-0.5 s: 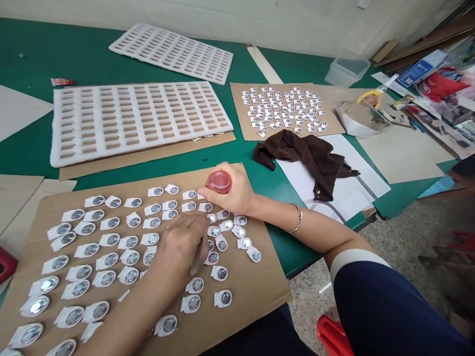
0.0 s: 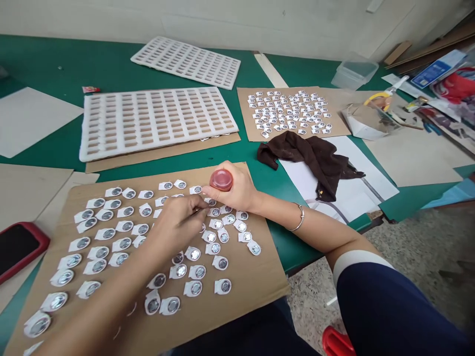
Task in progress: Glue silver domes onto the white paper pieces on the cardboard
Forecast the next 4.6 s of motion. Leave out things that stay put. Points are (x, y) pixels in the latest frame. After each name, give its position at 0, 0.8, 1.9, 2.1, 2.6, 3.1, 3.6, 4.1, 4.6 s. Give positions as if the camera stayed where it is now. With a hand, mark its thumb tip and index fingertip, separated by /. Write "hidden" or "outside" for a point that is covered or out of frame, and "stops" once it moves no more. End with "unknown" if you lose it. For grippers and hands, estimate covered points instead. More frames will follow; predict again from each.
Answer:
red glue squeeze bottle: (220, 181) (236, 190) (232, 191) (233, 190) (232, 189) (233, 187) stops
metal tweezers: (190, 219) (188, 188) (184, 193) stops
left hand: (206, 210)/(207, 215) (207, 200)/(203, 200) (206, 201)/(202, 203) stops
right hand: (201, 191)/(215, 180) (219, 198)/(227, 186) (213, 200)/(224, 191) (214, 199)/(224, 190) (212, 198)/(222, 188) (215, 195)/(224, 188) stops

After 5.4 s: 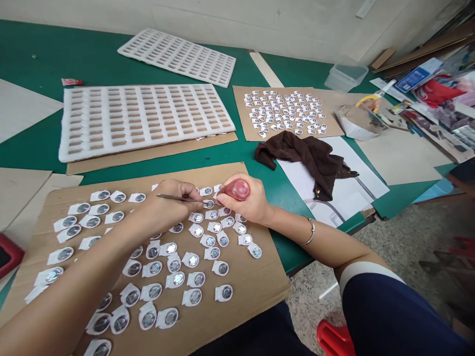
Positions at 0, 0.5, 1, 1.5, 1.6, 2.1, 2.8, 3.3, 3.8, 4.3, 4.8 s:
red glue squeeze bottle: (235, 191) (234, 197) (239, 189) (236, 192) (236, 193) (245, 179) (232, 128) (230, 138) (219, 149) (210, 158) (206, 165)
metal tweezers: (179, 199) (179, 199) (179, 199) (180, 200) (179, 200) (178, 198) (175, 199) (178, 198) (191, 206) (211, 227) (215, 227)
left hand: (205, 205)/(200, 207) (204, 206)/(200, 207) (203, 205)/(198, 208) (203, 205)/(200, 208) (203, 206)/(199, 208) (204, 204)/(199, 207) (200, 194)/(198, 197) (203, 193)/(200, 195) (201, 198)/(204, 206) (204, 207)/(212, 214) (211, 205)/(212, 216)
right hand: (215, 199)/(225, 191) (214, 207)/(224, 195) (223, 195)/(230, 187) (219, 200)/(227, 190) (219, 201)/(226, 190) (233, 177)/(240, 172) (231, 102)/(224, 120) (224, 118)/(224, 130) (200, 141)/(210, 150) (187, 164)/(205, 162) (184, 175)/(200, 169)

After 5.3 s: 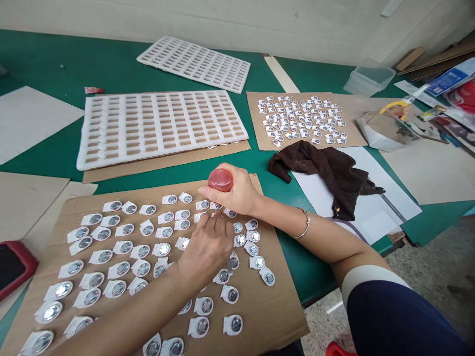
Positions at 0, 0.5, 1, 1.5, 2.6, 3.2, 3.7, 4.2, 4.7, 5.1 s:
red glue squeeze bottle: (220, 181) (221, 181) (222, 180) (223, 179) (225, 176) (226, 176) (225, 174) (246, 189) (243, 191) (242, 192)
metal tweezers: (227, 249) (227, 249) (227, 248) (227, 247) (226, 249) (213, 240) (199, 205) (192, 195) (190, 201) (191, 202)
left hand: (221, 224)/(224, 231) (221, 225)/(224, 230) (219, 226)/(224, 231) (220, 225)/(223, 231) (218, 225)/(224, 233) (210, 226)/(218, 233) (211, 204)/(212, 210) (214, 205)/(209, 206) stops
right hand: (197, 192)/(213, 184) (199, 191)/(213, 184) (199, 189)/(214, 183) (200, 188)/(215, 183) (202, 183)/(218, 179) (204, 183)/(220, 177) (205, 182)/(219, 177) (227, 196)/(238, 189) (222, 198)/(235, 195) (221, 199)/(235, 195)

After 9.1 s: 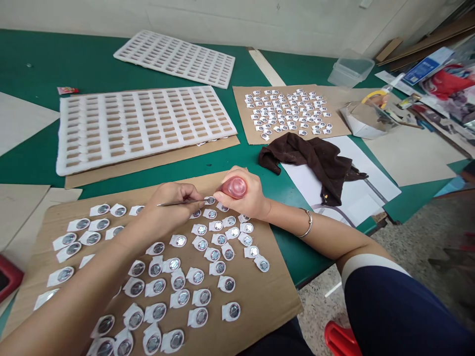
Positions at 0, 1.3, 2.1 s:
red glue squeeze bottle: (233, 188) (235, 182) (271, 139)
metal tweezers: (180, 203) (179, 203) (185, 217)
left hand: (206, 204)/(200, 207) (203, 205)/(199, 207) (216, 210)/(212, 211)
right hand: (213, 196)/(225, 187) (214, 190)/(227, 184) (281, 115)/(262, 136)

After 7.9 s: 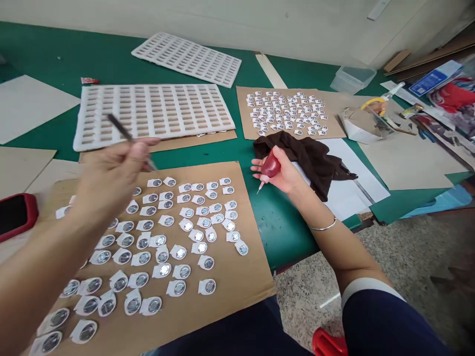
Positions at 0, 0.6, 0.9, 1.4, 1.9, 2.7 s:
red glue squeeze bottle: (270, 166) (271, 162) (263, 153) (239, 142) (238, 145) (235, 147)
metal tweezers: (131, 141) (174, 156) (174, 177) (179, 195) (184, 196) (185, 197)
left hand: (146, 147)/(156, 161) (189, 160)/(188, 161) (191, 176)/(191, 171) (200, 193)/(202, 192) stops
right hand: (274, 144)/(265, 157) (282, 139)/(268, 158) (270, 125)/(258, 145) (237, 114)/(233, 136) (234, 120)/(233, 139) (230, 124)/(229, 140)

